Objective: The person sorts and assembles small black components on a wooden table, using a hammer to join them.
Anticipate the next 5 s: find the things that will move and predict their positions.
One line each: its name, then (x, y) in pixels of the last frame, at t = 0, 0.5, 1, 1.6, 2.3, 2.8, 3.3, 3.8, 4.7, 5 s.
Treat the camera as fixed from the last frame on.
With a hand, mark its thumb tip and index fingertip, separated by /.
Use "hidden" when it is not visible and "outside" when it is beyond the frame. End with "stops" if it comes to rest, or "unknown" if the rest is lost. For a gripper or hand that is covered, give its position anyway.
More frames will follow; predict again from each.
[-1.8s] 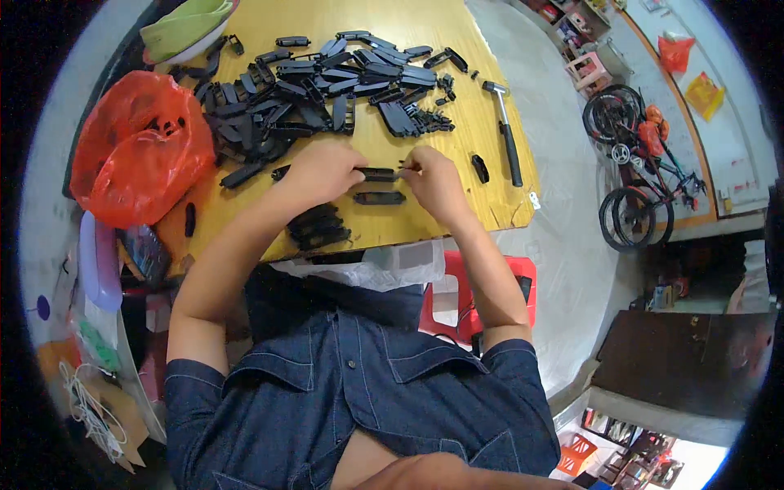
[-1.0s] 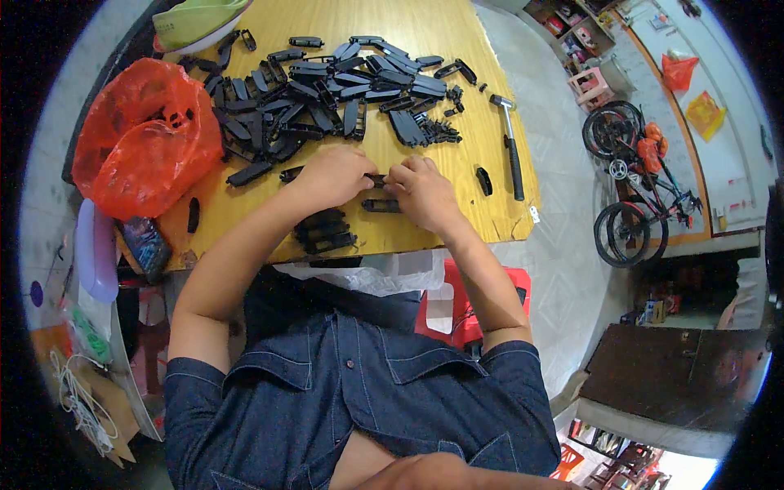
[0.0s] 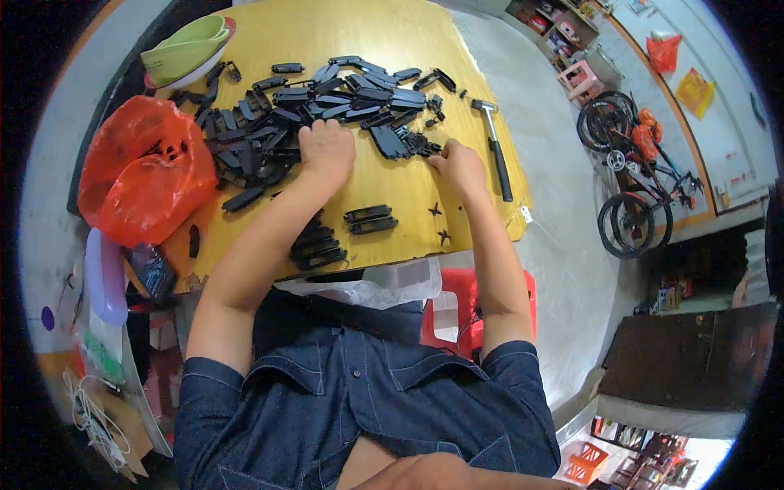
black plastic housing: (352, 152) (362, 168) (361, 186) (360, 187) (356, 188) (362, 208) stops
left hand: (344, 144)/(336, 140) (353, 160)/(357, 157) (352, 194)/(355, 179) (353, 196)/(356, 181) (354, 196)/(358, 185) (339, 152)/(331, 145) (350, 181)/(349, 171) (349, 189)/(358, 160) stops
right hand: (438, 157)/(447, 158) (413, 188)/(417, 182) (380, 191)/(379, 183) (384, 190)/(378, 185) (388, 196)/(382, 193) (445, 154)/(447, 148) (447, 156)/(449, 151) (378, 185)/(381, 176) (378, 187)/(378, 184) (385, 190)/(391, 185)

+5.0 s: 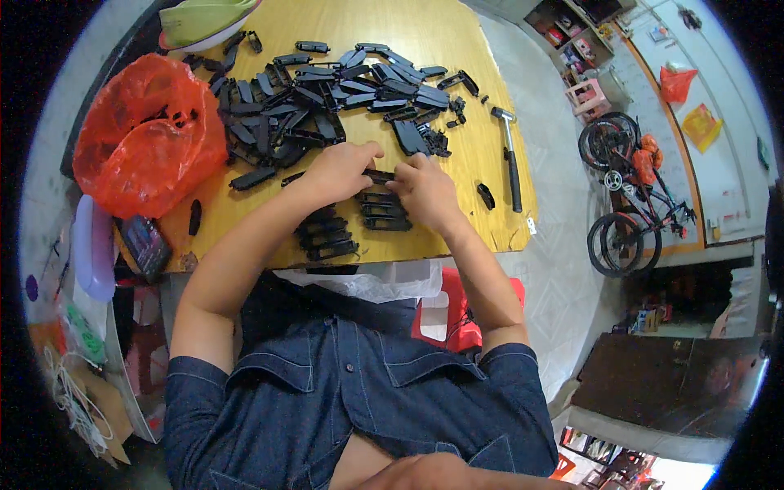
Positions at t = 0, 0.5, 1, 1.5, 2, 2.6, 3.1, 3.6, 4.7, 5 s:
black plastic housing: (380, 176) (386, 195) (379, 201) stops
black plastic housing: hidden hidden hidden (400, 160) (377, 176) (381, 189) (374, 192) stops
black plastic housing: hidden hidden hidden hidden hidden hidden (403, 152) (380, 163) (372, 170) (374, 168)
small black cross-shaped piece: hidden (461, 159) (438, 171) (436, 169) hidden hidden hidden hidden hidden hidden
left hand: (366, 182)/(376, 157) (366, 191)/(383, 170) (390, 144)/(397, 140) (384, 156)/(388, 152) (361, 183)/(368, 168) (359, 188)/(362, 182) (386, 146)/(390, 144) (354, 164)/(361, 159) (359, 174)/(364, 167) (359, 172)/(362, 162)
right hand: (398, 186)/(404, 182) (462, 161)/(462, 156) (445, 172)/(447, 170) (439, 179)/(442, 173) (395, 180)/(394, 175) (441, 161)/(442, 153) (438, 163)/(439, 156) (424, 185)/(426, 180) (393, 176)/(388, 172) (394, 175)/(388, 167)

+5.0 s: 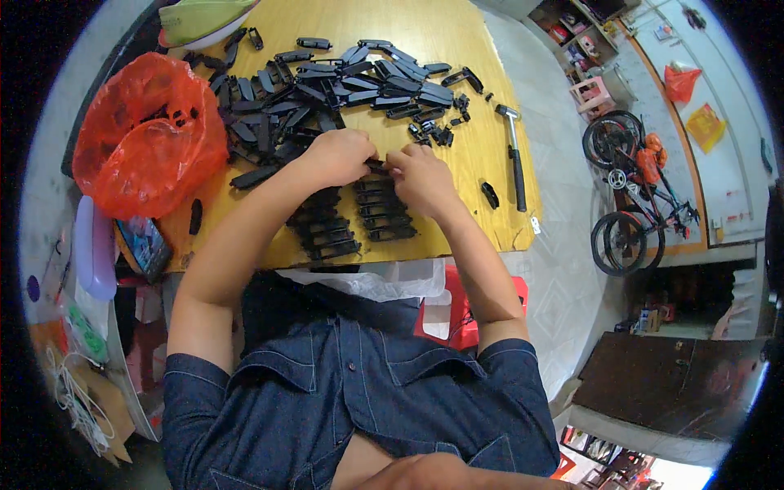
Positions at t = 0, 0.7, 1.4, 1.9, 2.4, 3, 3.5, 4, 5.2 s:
black plastic housing: hidden hidden hidden hidden hidden (396, 121) (383, 141) (381, 152) (373, 160)
left hand: (362, 170)/(365, 160) (390, 122)/(385, 116) (359, 164)/(368, 143) (360, 162)/(369, 143) (367, 141)/(370, 139) (380, 122)/(380, 115) (377, 133)/(381, 125) (364, 141)/(367, 140) (361, 148)/(362, 148)
right hand: (397, 174)/(391, 165) (429, 149)/(436, 148) (405, 155)/(409, 149) (395, 167)/(391, 164) (415, 134)/(418, 134) (442, 166)/(444, 161) (433, 171)/(438, 167) (436, 168)/(439, 159) (394, 160)/(389, 155)

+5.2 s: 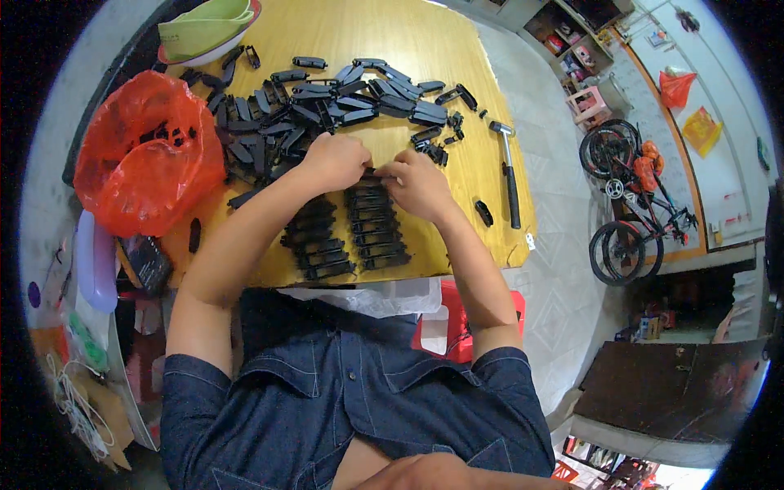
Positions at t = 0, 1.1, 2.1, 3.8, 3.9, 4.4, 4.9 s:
black plastic housing: hidden (377, 147) (376, 164) (371, 171) stops
black plastic housing: hidden hidden hidden (380, 144) (380, 150) (377, 151) (383, 161)
left hand: (358, 167)/(360, 167) (365, 153)/(370, 145) (367, 170)/(371, 157) (372, 144)/(374, 136) (362, 154)/(363, 143) (365, 158)/(366, 147) (370, 161)/(367, 153)
right hand: (391, 179)/(386, 175) (429, 182)/(435, 179) (391, 168)/(384, 163) (421, 174)/(425, 172) (416, 168)/(417, 166) (394, 153)/(388, 152) (431, 142)/(431, 139)

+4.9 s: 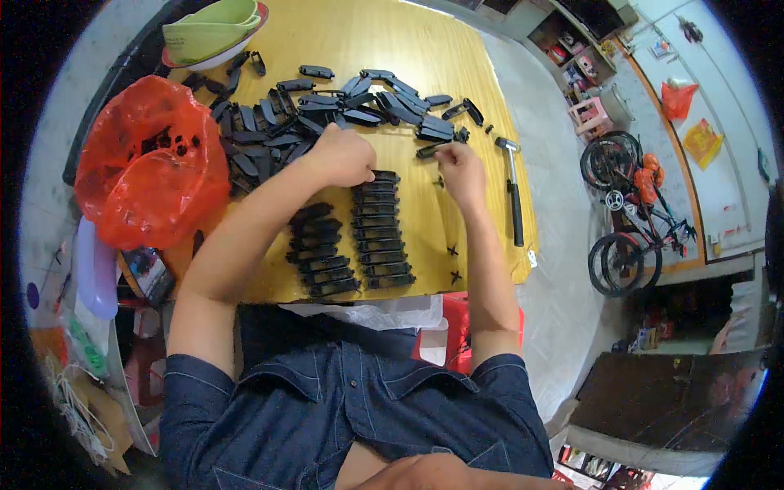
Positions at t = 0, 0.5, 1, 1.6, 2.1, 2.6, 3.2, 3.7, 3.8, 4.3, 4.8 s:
black plastic housing: (430, 151) (417, 151) (391, 170) (384, 164) (378, 162) stops
black plastic housing: hidden hidden hidden hidden hidden hidden hidden (401, 133) (424, 152) (435, 205) (423, 214)
small black cross-shaped piece: hidden hidden (431, 168) (437, 176) (388, 158) hidden hidden hidden hidden hidden hidden
left hand: (368, 176)/(366, 167) (400, 155)/(393, 145) (397, 163)/(406, 144) (392, 142)/(405, 135) (361, 164)/(365, 157) (362, 168)/(366, 160) (349, 126)/(353, 124) (391, 141)/(393, 125) (414, 158)/(427, 142) (413, 228)/(424, 211) (403, 221)/(404, 206)
right hand: (430, 156)/(430, 153) (446, 164)/(454, 158) (434, 174)/(441, 168) (442, 175)/(452, 166) (395, 166)/(395, 159) (397, 170)/(387, 164) (434, 179)/(440, 173) (443, 191)/(440, 187) (444, 197)/(443, 191) (446, 226)/(454, 218) (437, 221)/(436, 212)

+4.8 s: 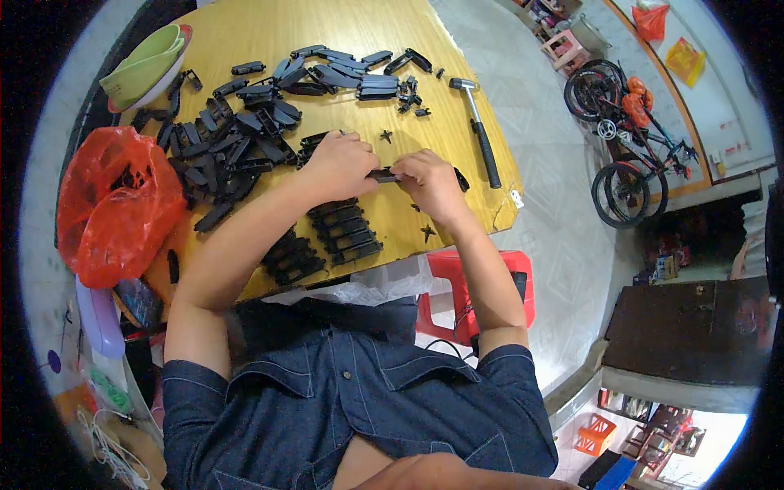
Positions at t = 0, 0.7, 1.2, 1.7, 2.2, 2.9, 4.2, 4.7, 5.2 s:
black plastic housing: hidden (381, 94) (387, 98) (390, 113) (394, 144) (391, 145) (379, 172) stops
black plastic housing: hidden hidden hidden hidden hidden (381, 88) (379, 148) (371, 152) (377, 149)
left hand: (369, 188)/(367, 172) (373, 177)/(371, 163) (376, 110)/(372, 101) (373, 118)/(384, 112) (380, 138)/(394, 137) (375, 150)/(379, 137) (366, 142)/(367, 139) stops
right hand: (404, 180)/(399, 171) (407, 168)/(398, 159) (420, 130)/(422, 121) (391, 142)/(392, 135) (423, 142)/(421, 137) (408, 153)/(408, 149) (403, 145)/(405, 139) (394, 155)/(384, 150) (392, 155)/(390, 149)

